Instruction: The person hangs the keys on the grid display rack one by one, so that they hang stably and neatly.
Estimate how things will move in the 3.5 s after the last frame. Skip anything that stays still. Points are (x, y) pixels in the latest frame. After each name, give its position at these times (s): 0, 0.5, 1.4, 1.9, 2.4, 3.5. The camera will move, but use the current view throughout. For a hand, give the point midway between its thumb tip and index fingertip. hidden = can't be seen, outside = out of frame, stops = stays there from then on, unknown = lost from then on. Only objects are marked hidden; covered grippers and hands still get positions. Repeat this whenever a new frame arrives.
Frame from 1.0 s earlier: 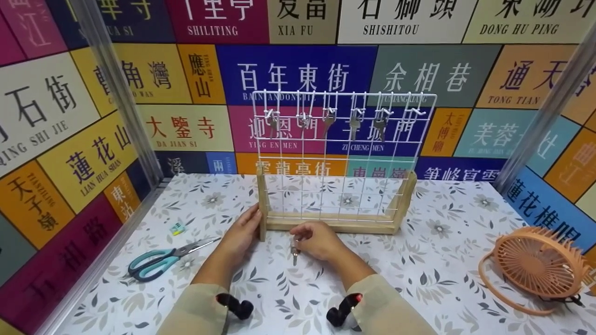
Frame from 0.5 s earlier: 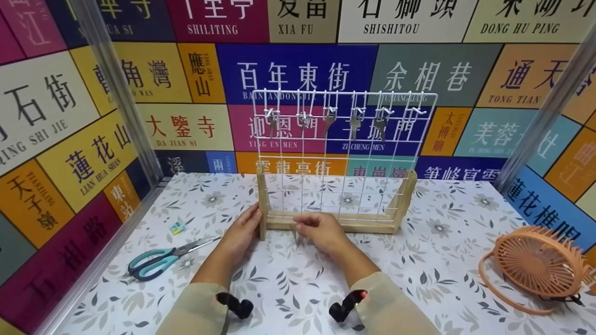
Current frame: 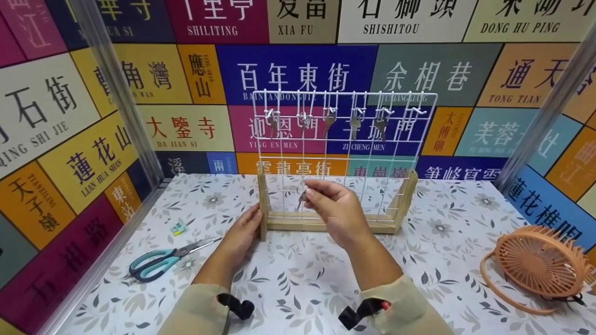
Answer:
silver key on a ring: (303, 198) (360, 177) (416, 130) (416, 131) (412, 128) (412, 128)
right hand: (312, 184) (368, 160) (434, 109) (434, 111) (422, 143) (427, 176)

